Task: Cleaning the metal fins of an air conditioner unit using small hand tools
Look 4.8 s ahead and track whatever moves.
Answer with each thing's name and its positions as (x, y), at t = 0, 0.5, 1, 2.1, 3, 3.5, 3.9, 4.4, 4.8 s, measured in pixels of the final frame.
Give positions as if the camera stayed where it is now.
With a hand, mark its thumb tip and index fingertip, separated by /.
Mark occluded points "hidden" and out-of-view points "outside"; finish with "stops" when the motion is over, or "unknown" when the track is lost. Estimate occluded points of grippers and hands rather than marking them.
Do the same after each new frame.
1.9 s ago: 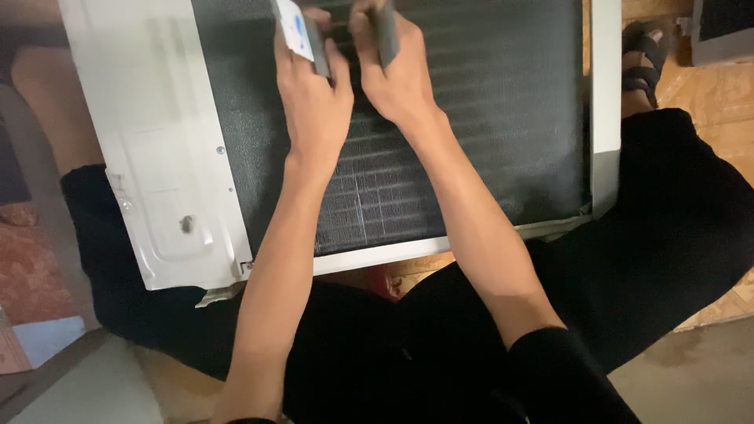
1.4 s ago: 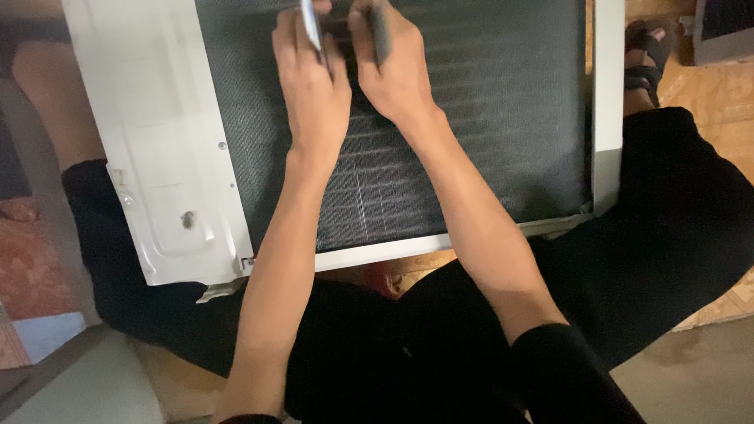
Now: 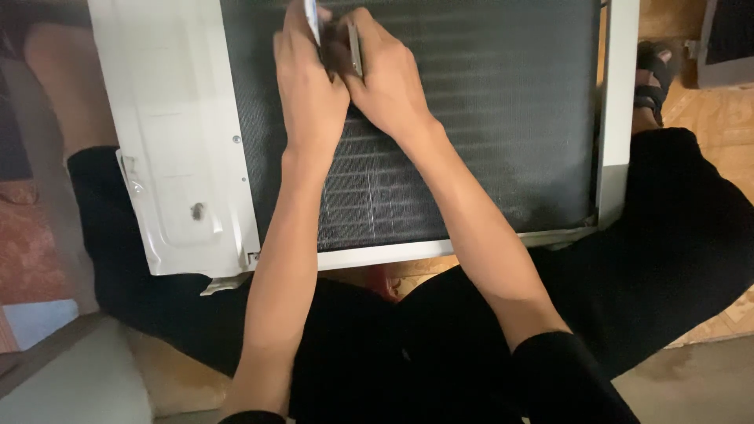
gray fin comb with white and blue label: (315, 25) (300, 25) (297, 27) (293, 35) (299, 41) (299, 41) (300, 43) (304, 47) (308, 51)
plain dark gray fin comb: (355, 48) (363, 44) (353, 47) (345, 53) (363, 51) (343, 62) (343, 64) (340, 70) (337, 64)
left hand: (334, 55)/outside (326, 71)/outside (320, 72)/outside (309, 80)/outside (314, 95)/outside (312, 98)/outside (319, 102)/outside (319, 102)/outside (310, 88)/outside
right hand: (335, 58)/(344, 36) (341, 46)/(339, 19) (325, 53)/outside (319, 68)/outside (331, 61)/(335, 40) (307, 86)/(322, 56) (307, 97)/(330, 68) (306, 100)/(322, 71) (303, 69)/(321, 55)

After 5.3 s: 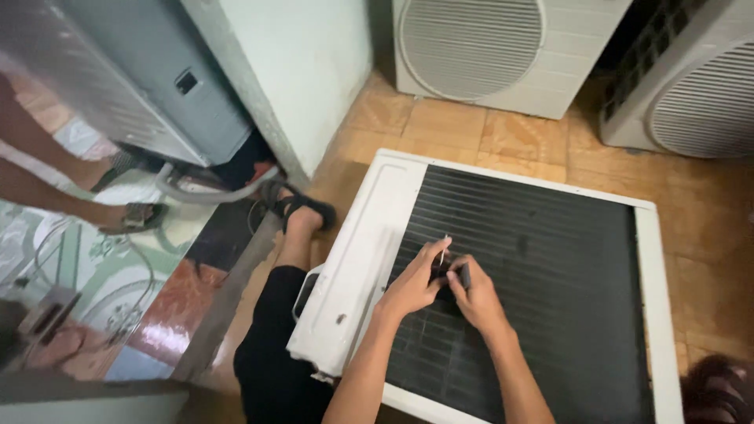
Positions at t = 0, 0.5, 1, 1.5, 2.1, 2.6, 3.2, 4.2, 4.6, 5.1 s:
gray fin comb with white and blue label: (442, 259) (445, 259) (440, 262) (434, 266) (434, 260) (435, 249) (429, 254) stops
plain dark gray fin comb: (464, 277) (463, 276) (469, 275) (462, 273) (460, 275) (477, 272) (469, 275) (508, 267) (501, 267) (502, 266)
left hand: (441, 281)/(448, 239) (440, 284)/(444, 233) (446, 281)/(452, 238) (438, 278)/(435, 223) (436, 277)/(431, 221) (445, 270)/(429, 219) (434, 263)/(438, 238) (433, 258)/(438, 231) stops
right hand: (449, 275)/(451, 273) (448, 272)/(450, 271) (445, 272)/(449, 268) (438, 273)/(451, 268) (439, 282)/(452, 269) (452, 274)/(457, 264) (453, 278)/(459, 270) (498, 264)/(496, 265) (494, 269)/(492, 266) (493, 270)/(491, 265)

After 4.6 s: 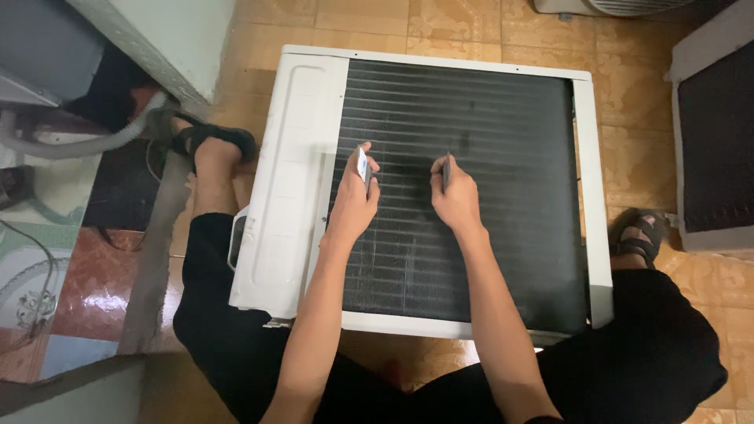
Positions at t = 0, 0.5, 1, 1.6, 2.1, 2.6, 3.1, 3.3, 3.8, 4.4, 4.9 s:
gray fin comb with white and blue label: (364, 170) (364, 168) (366, 170) (364, 171) (366, 171) (386, 176) (391, 181) (393, 179) (392, 181) (406, 183) (412, 184)
plain dark gray fin comb: (445, 173) (446, 172) (447, 176) (475, 167) (479, 168) (467, 172) (479, 167) (473, 170) (491, 167) (472, 174) (470, 181)
left hand: (370, 177)/(367, 144) (368, 177)/(367, 145) (371, 177)/(370, 146) (373, 177)/(373, 148) (377, 176)/(375, 154) (391, 184)/(390, 165) (397, 184)/(399, 171) (397, 187)/(398, 166) (401, 186)/(400, 163) (410, 185)/(415, 172) (418, 187)/(418, 167)
right hand: (438, 176)/(435, 173) (437, 177)/(434, 172) (432, 173)/(436, 169) (463, 159)/(453, 166) (464, 160)/(455, 166) (460, 161)/(453, 172) (470, 158)/(462, 166) (465, 162)/(458, 171) (479, 157)/(466, 166) (461, 161)/(457, 184) (454, 173)/(452, 185)

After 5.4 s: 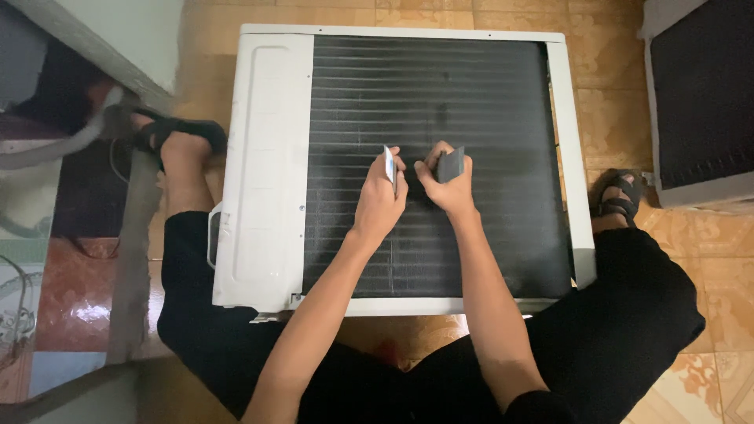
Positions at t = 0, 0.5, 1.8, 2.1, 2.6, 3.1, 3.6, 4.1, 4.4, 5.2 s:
gray fin comb with white and blue label: (391, 168) (394, 161) (399, 161) (396, 159) (408, 165) (411, 167) (405, 167) (409, 164) (412, 159) (418, 166)
plain dark gray fin comb: (450, 165) (438, 165) (445, 163) (430, 169) (430, 169) (436, 170) (453, 168) (443, 167) (430, 175) (451, 165)
left hand: (398, 172)/(398, 148) (407, 185)/(396, 139) (411, 187)/(398, 143) (413, 184)/(403, 143) (417, 190)/(414, 146) (421, 192)/(417, 149) (420, 196)/(408, 147) (420, 193)/(409, 148) (412, 188)/(408, 137) (414, 197)/(412, 158)
right hand: (419, 159)/(431, 173) (416, 167)/(429, 170) (419, 166)/(430, 173) (417, 175)/(427, 177) (413, 178)/(426, 176) (415, 181)/(427, 181) (425, 171)/(432, 177) (429, 168)/(432, 178) (425, 171)/(418, 177) (436, 161)/(432, 171)

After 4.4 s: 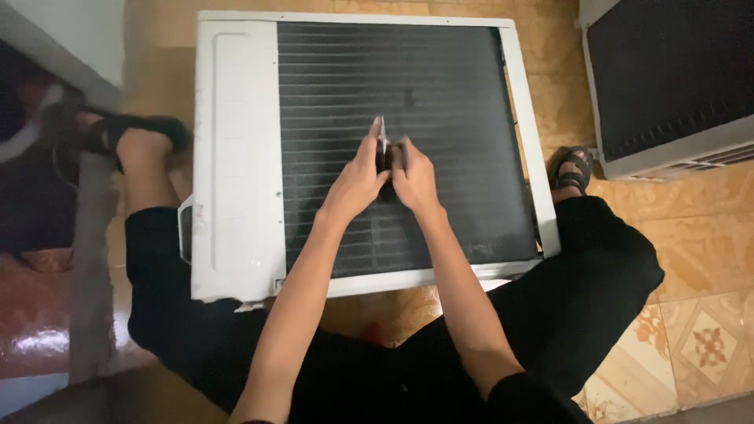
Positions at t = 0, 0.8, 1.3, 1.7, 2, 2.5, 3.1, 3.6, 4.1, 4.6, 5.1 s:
gray fin comb with white and blue label: (383, 140) (389, 148) (360, 155) (373, 166) (360, 167) (325, 215) (372, 205) (356, 223) (355, 238) (349, 228) (364, 217)
plain dark gray fin comb: (402, 155) (421, 145) (402, 129) (441, 164) (432, 196) (438, 224) (398, 225) (414, 213) (425, 236) (428, 231) (403, 231)
left hand: (385, 169)/(378, 118) (387, 179)/(382, 140) (371, 176)/(364, 162) (379, 167)/(372, 155) (369, 161)/(370, 149) (347, 218)/(346, 200) (376, 219)/(382, 204) (370, 231)/(370, 217) (367, 246)/(365, 229) (363, 235)/(365, 225) (370, 239)/(370, 228)
right hand: (397, 152)/(390, 158) (407, 142)/(403, 152) (386, 156)/(388, 150) (412, 165)/(416, 161) (416, 187)/(405, 178) (419, 208)/(411, 202) (395, 222)/(393, 216) (398, 210)/(393, 206) (409, 228)/(403, 227) (405, 225)/(396, 230) (391, 227)/(384, 229)

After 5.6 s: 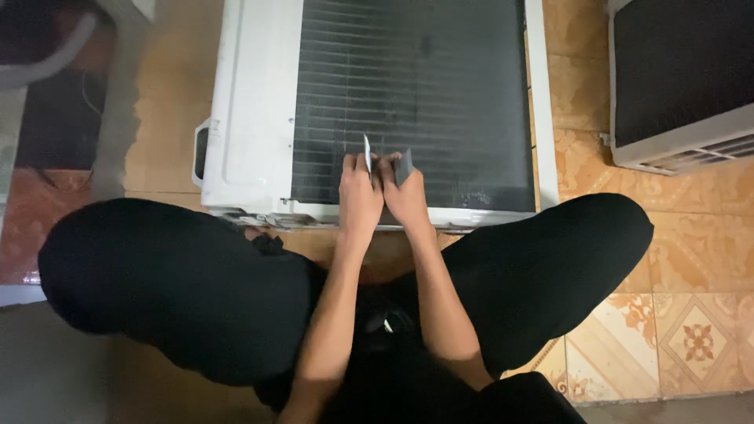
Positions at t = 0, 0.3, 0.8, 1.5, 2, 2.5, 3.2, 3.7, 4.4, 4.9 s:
gray fin comb with white and blue label: (368, 158) (370, 157) (368, 155) (365, 157) (355, 158) (367, 155) (352, 155) (336, 153) stops
plain dark gray fin comb: (402, 166) (396, 164) (399, 165) (400, 166) (417, 169) (406, 165) (417, 168) stops
left hand: (374, 173)/(372, 162) (374, 176)/(371, 160) (370, 173)/(369, 163) (370, 182)/(366, 164) (365, 187)/(357, 146) (368, 187)/(366, 153) (351, 176)/(348, 156) (345, 170)/(342, 155) (345, 173)/(341, 155) (339, 170)/(335, 154)
right hand: (385, 159)/(379, 169) (379, 164)/(374, 172) (386, 156)/(373, 169) (382, 159)/(371, 163) (413, 151)/(392, 159) (394, 155)/(389, 159) (401, 161)/(398, 154) (399, 169)/(400, 163) (401, 169)/(400, 161) (396, 172)/(392, 165)

